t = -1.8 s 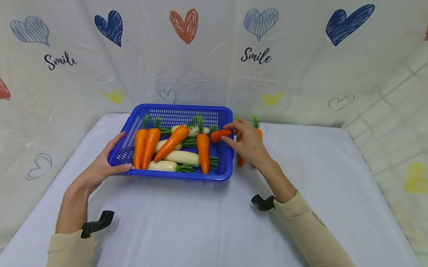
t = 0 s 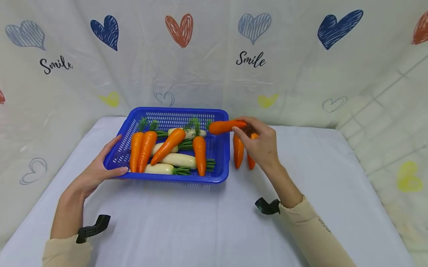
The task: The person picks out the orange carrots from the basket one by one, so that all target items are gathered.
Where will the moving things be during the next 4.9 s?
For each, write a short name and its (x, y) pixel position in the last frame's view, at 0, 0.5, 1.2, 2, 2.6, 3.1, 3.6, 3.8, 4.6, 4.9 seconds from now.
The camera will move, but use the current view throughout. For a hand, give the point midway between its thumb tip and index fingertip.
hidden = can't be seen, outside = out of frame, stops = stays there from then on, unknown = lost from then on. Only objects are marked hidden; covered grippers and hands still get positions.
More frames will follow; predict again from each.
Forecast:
orange carrot: (226, 127) (238, 118) (262, 114) (277, 124) (279, 135) (275, 141) (270, 148) (269, 149) (266, 152) (265, 150)
right hand: (241, 124) (258, 118) (283, 117) (295, 127) (295, 135) (291, 144) (284, 157) (282, 158) (275, 153) (274, 151)

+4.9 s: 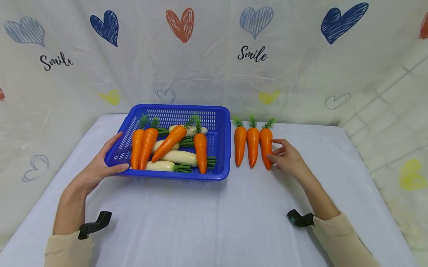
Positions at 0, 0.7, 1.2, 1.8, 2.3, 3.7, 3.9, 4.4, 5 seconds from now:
right hand: (276, 148) (278, 146) (276, 146) (276, 145) (279, 143) (252, 133) (249, 133) (241, 134) (233, 135)

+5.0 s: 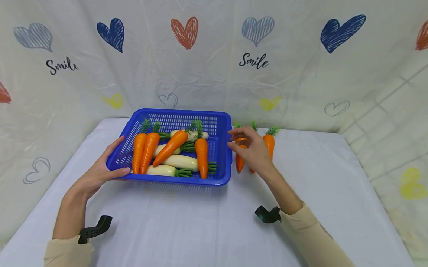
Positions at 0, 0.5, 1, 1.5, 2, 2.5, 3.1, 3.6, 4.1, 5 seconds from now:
right hand: (235, 139) (228, 138) (222, 136) (217, 134) (210, 135) (208, 138) (205, 144) (202, 150) (204, 156) (202, 150)

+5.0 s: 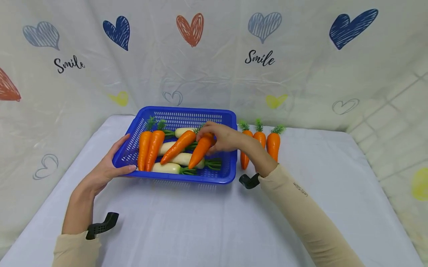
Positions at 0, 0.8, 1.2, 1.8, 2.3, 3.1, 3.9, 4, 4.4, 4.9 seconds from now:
orange carrot: (200, 151) (200, 142) (203, 141) (217, 137) (231, 137) (253, 140) (278, 146) (281, 146) (287, 149) (290, 154)
right hand: (207, 148) (209, 137) (214, 135) (227, 128) (241, 125) (264, 122) (287, 129) (290, 129) (296, 132) (297, 139)

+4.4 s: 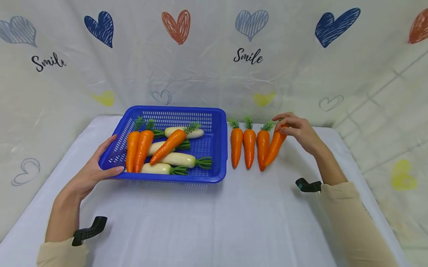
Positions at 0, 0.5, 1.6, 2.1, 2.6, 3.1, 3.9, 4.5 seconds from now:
right hand: (284, 130) (286, 136) (280, 134) (281, 132) (283, 127) (278, 124) (261, 123) (243, 125)

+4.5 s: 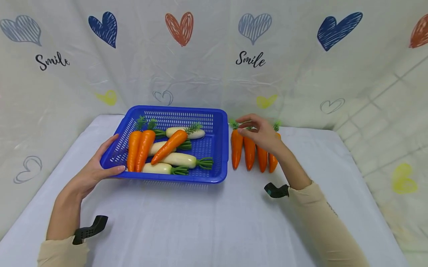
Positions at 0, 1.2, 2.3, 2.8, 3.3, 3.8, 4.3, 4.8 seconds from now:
right hand: (244, 126) (212, 132) (194, 133) (187, 137) (184, 139) (185, 140) (185, 142) (185, 132)

